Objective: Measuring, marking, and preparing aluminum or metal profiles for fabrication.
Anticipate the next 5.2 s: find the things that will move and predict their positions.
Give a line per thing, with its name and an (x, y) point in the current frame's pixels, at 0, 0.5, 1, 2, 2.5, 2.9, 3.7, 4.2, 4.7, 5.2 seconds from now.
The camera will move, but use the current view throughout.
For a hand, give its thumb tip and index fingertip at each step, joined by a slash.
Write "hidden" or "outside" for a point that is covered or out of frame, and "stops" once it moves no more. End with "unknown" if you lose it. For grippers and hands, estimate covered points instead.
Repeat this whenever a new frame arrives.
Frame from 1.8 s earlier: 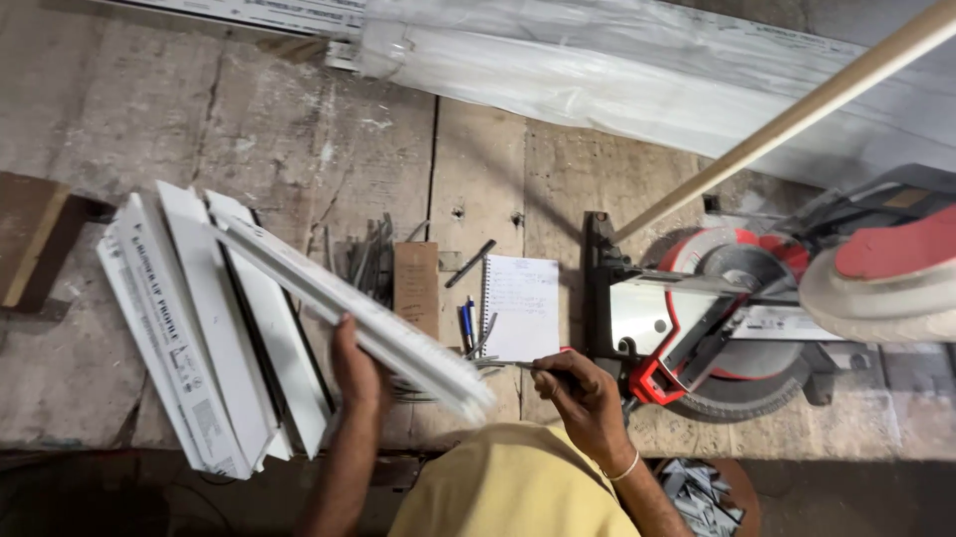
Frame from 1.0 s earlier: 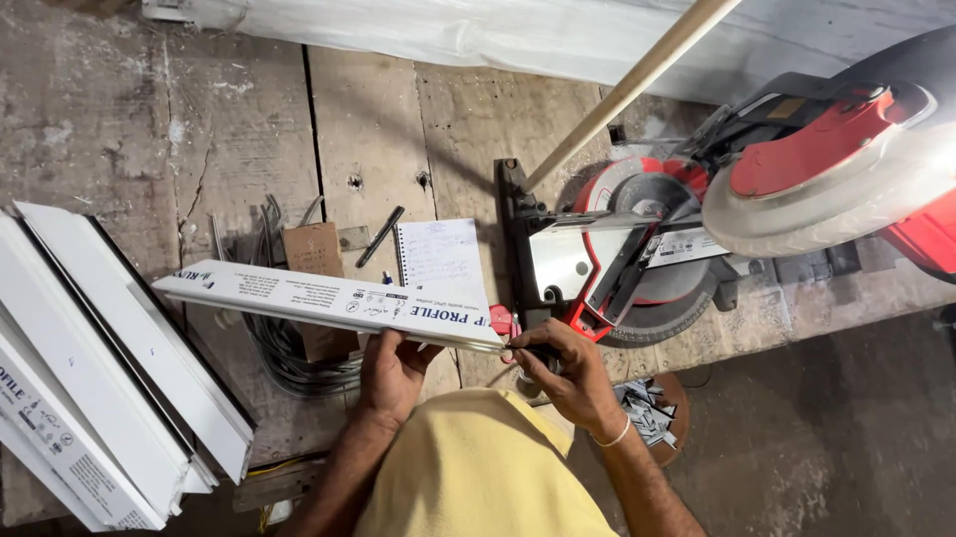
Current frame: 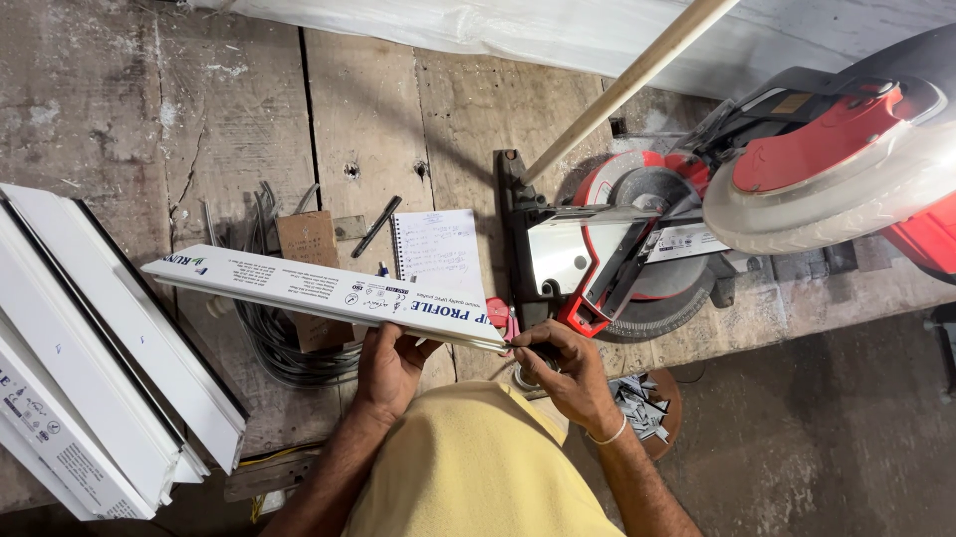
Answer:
white mitred profile with printed film: (324, 294) (324, 295) (322, 295) (325, 290) (376, 287) (377, 285) (388, 278) (400, 280) (403, 279) (368, 283)
grey weatherstrip piece: (505, 361) (506, 363) (504, 362) (512, 350) (566, 296) (599, 303) (552, 289) (533, 291) (481, 290) (468, 290)
left hand: (399, 319)/(415, 308) (397, 319)/(411, 305) (395, 320)/(407, 306) (415, 320)/(421, 304) (484, 297)/(483, 291) (463, 284)/(466, 284) (462, 286)/(459, 280) (463, 289)/(464, 282) (466, 292)/(467, 286) (448, 295)/(451, 295)
right hand: (520, 355)/(515, 348) (517, 357)/(512, 351) (512, 366)/(507, 345) (510, 366)/(514, 345) (521, 308)/(522, 293) (518, 305)/(516, 291) (516, 317)/(524, 304) (514, 325)/(522, 311) (468, 331)/(477, 319) (479, 326)/(490, 314)

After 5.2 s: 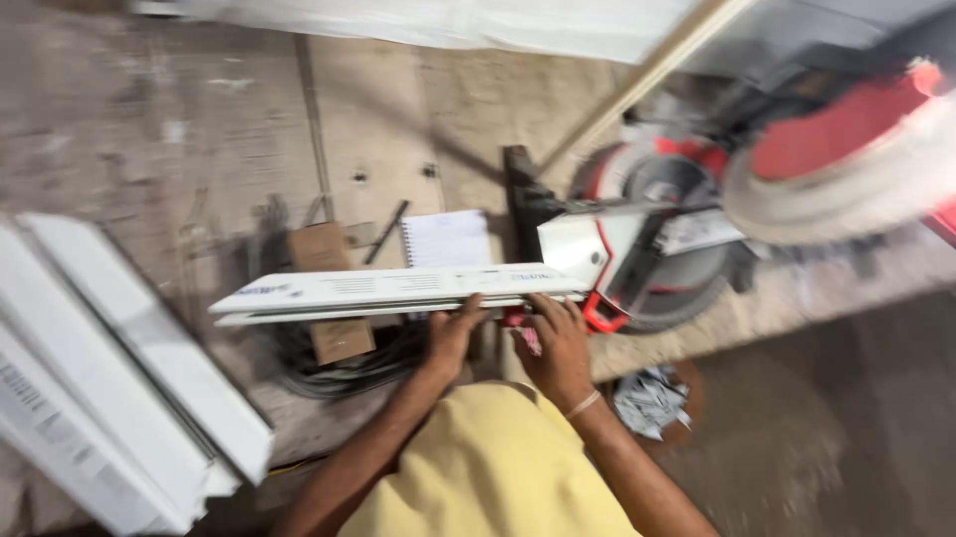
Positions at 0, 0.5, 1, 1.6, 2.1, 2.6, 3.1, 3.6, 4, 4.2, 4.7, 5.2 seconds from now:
white mitred profile with printed film: (400, 292) (418, 289) (435, 289) (405, 293) (416, 286) (429, 126) (418, 263) (415, 267) (415, 267) (415, 267) (407, 279) (414, 295)
grey weatherstrip piece: (500, 297) (503, 297) (489, 299) (476, 299) (462, 299) hidden hidden hidden hidden hidden hidden hidden
grey weatherstrip piece: hidden hidden hidden hidden hidden hidden hidden (425, 327) (513, 283) (543, 297) (598, 351) (625, 340)
left hand: (479, 299)/(481, 299) (495, 297)/(495, 302) (500, 297)/(499, 288) (483, 299)/(483, 296) (486, 296)/(486, 300) (448, 282)/(410, 232) (403, 294)/(386, 253) (445, 335)/(428, 301) (504, 325)/(499, 326) (532, 345)/(520, 332) (461, 292)/(474, 251) (438, 319)/(465, 269)
right hand: (513, 333)/(523, 321) (510, 334)/(518, 316) (505, 337)/(514, 328) (500, 337)/(511, 326) (497, 332)/(504, 320) (518, 335)/(528, 329) (476, 339)/(468, 324) (441, 340)/(435, 325) (525, 287)/(521, 271) (557, 295)/(548, 282) (623, 316)/(625, 306) (637, 322)/(631, 310)

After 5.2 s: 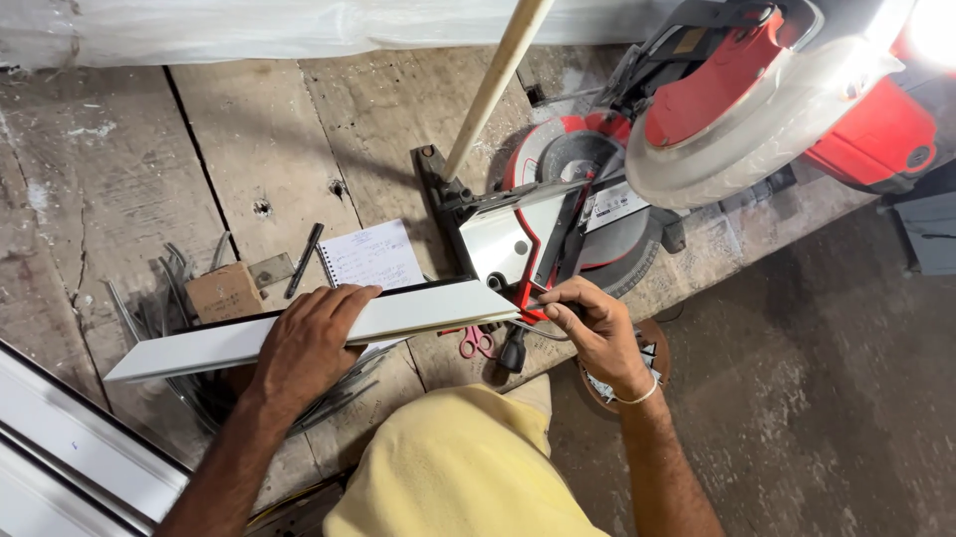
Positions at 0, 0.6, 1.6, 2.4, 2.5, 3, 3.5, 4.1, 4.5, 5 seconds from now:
white mitred profile with printed film: (317, 330) (317, 332) (310, 317) (300, 317) (298, 317) (304, 314) (310, 306) (321, 302) stops
grey weatherstrip piece: (541, 331) (528, 334) (537, 286) (568, 270) (562, 270) (518, 265) (480, 268) (432, 283) (422, 284) (356, 305)
left hand: (353, 346)/(370, 290) (354, 347)/(373, 291) (367, 323)/(373, 270) (363, 303)/(366, 282) (361, 301)/(366, 282) (363, 297)/(369, 279) (368, 288)/(373, 271) stops
right hand: (549, 311)/(541, 300) (534, 316)/(526, 310) (561, 322)/(554, 280) (481, 305)/(486, 279) (483, 306)/(487, 280) (412, 338)/(423, 323) (457, 316)/(467, 304) (407, 343)/(417, 324) (432, 320)/(451, 312) (373, 349)/(395, 340)

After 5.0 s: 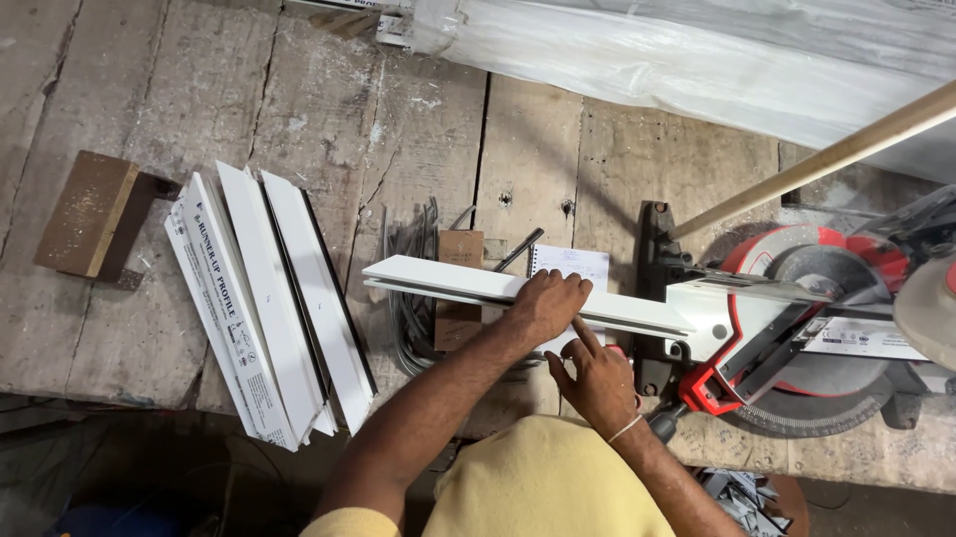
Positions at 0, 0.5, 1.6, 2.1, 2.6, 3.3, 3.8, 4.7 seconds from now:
white mitred profile with printed film: (529, 297) (494, 294) (519, 298) (704, 278) (505, 300) (523, 301) (534, 303) (548, 303)
grey weatherstrip piece: (553, 315) (529, 310) (535, 310) hidden hidden hidden hidden hidden
left hand: (563, 305)/(570, 290) (562, 298)/(564, 290) (561, 306)/(569, 291) (623, 310)/(642, 251) (504, 281)/(505, 279) (519, 291)/(523, 304) (584, 358)/(584, 354) (575, 329)/(564, 285)
right hand: (550, 359)/(572, 360) (545, 361)/(563, 360) (557, 371)/(573, 375) (587, 379)/(602, 362) (652, 345)/(674, 318) (645, 351)/(687, 325) (629, 352)/(658, 332) (588, 372)/(603, 352)

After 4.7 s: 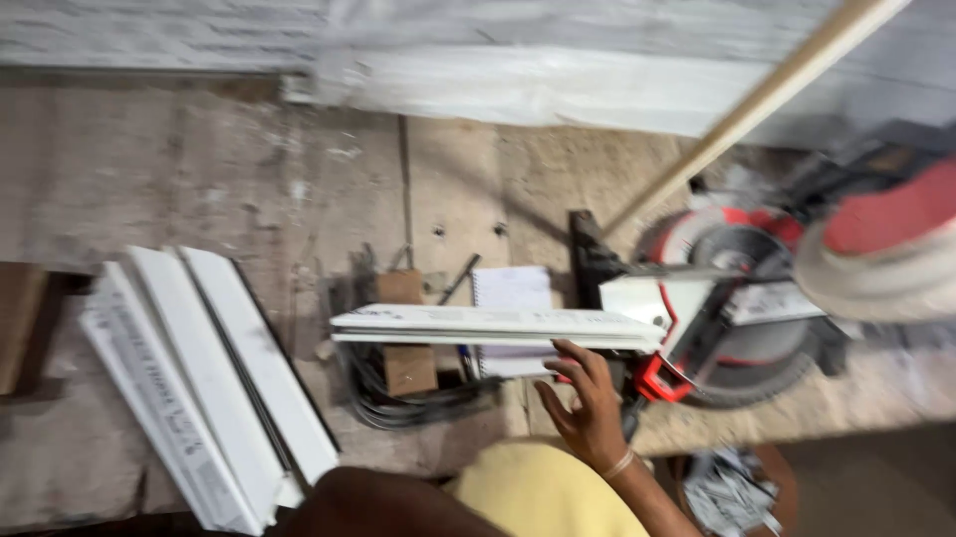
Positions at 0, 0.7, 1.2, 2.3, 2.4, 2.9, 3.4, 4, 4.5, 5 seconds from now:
white mitred profile with printed film: (496, 327) (488, 323) (428, 275) (388, 169) stops
white mitred profile with black edge: (206, 373) (206, 373) (206, 373) (206, 373) (206, 373) (206, 373) (206, 373) (203, 338) (233, 354) (444, 341)
grey weatherstrip piece: hidden hidden hidden hidden hidden hidden (493, 383) (545, 406) (541, 399) (568, 405)
left hand: (525, 348)/(509, 307) (513, 358)/(513, 304) (424, 294)/(431, 260) (363, 194)/(365, 210) (336, 228)/(333, 238) (350, 316)/(339, 319) (533, 408)/(526, 398) (251, 358)/(194, 356) (238, 349)/(238, 342) (469, 337)/(468, 331)
right hand: (541, 387)/(551, 365) (545, 408)/(550, 394) (554, 409)/(558, 395) (552, 384)/(556, 372) (547, 387)/(551, 374) (538, 399)/(541, 384) (537, 380)/(519, 368) (573, 366)/(560, 357) (565, 368)/(551, 360) (581, 371)/(603, 342)

